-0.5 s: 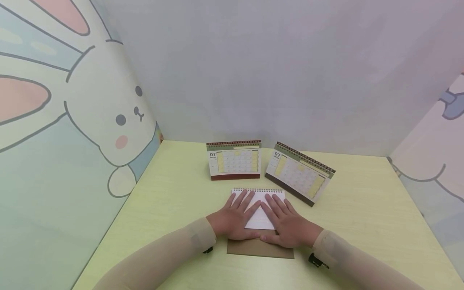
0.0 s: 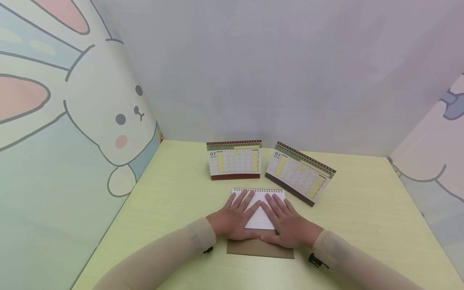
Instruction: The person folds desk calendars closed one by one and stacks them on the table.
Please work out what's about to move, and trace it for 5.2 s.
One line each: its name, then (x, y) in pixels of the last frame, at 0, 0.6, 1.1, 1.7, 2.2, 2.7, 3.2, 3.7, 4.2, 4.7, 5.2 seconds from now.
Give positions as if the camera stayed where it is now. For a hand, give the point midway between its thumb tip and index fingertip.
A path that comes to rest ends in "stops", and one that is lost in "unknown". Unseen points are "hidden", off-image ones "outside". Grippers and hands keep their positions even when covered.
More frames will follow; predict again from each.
white desk calendar with tan base: hidden (260, 222) (260, 220) (260, 219) (260, 218) (260, 216) (261, 217) (260, 216) (256, 215) (247, 215) (238, 215)

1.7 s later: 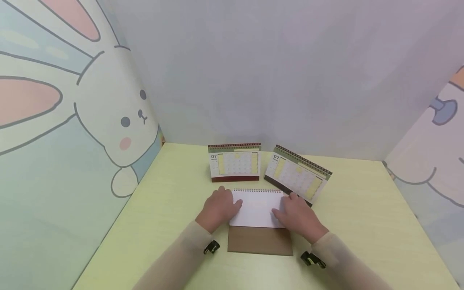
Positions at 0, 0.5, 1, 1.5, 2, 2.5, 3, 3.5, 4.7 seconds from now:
white desk calendar with tan base: (260, 220) (259, 219) (259, 217) (260, 217) (259, 217) (255, 216) (247, 215) (238, 215) (211, 220)
left hand: (235, 204) (236, 211) (236, 203) (235, 198) (234, 197) (230, 195) (223, 194) (215, 194) (189, 198)
right hand: (279, 210) (281, 210) (283, 207) (286, 208) (284, 206) (281, 205) (271, 205) (262, 208) (236, 217)

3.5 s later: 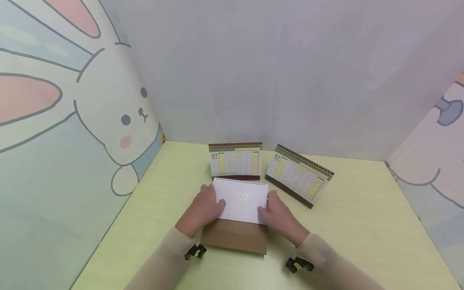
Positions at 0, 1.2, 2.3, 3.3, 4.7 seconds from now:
white desk calendar with tan base: (239, 215) (211, 219) (204, 224) stops
left hand: (215, 194) (189, 197) (182, 204) (183, 210) (230, 182)
right hand: (263, 208) (236, 217) (229, 222) (229, 217) (268, 214)

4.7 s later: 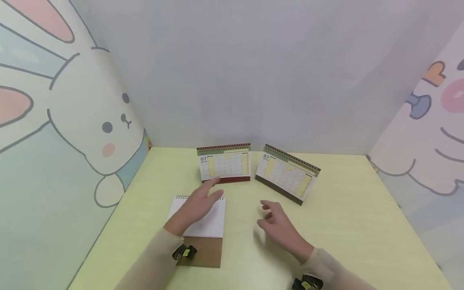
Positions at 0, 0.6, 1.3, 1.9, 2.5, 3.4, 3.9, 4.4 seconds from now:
left hand: (221, 185) (247, 173) (259, 164) stops
right hand: (260, 214) (294, 210) (318, 188) (318, 182) (319, 181) (321, 175) (324, 172) (326, 169)

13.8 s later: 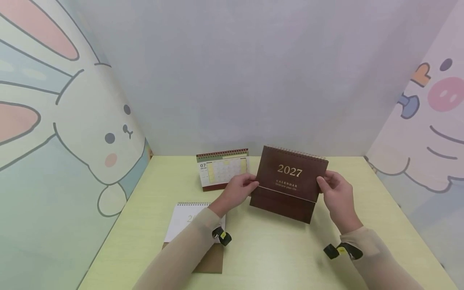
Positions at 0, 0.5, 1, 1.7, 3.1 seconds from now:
dark brown desk calendar: (288, 184) (283, 188) (278, 193) (267, 202) (261, 217)
left hand: (260, 183) (256, 185) (250, 188) (237, 195) (232, 209)
right hand: (321, 176) (316, 176) (308, 178) (297, 184) (287, 198)

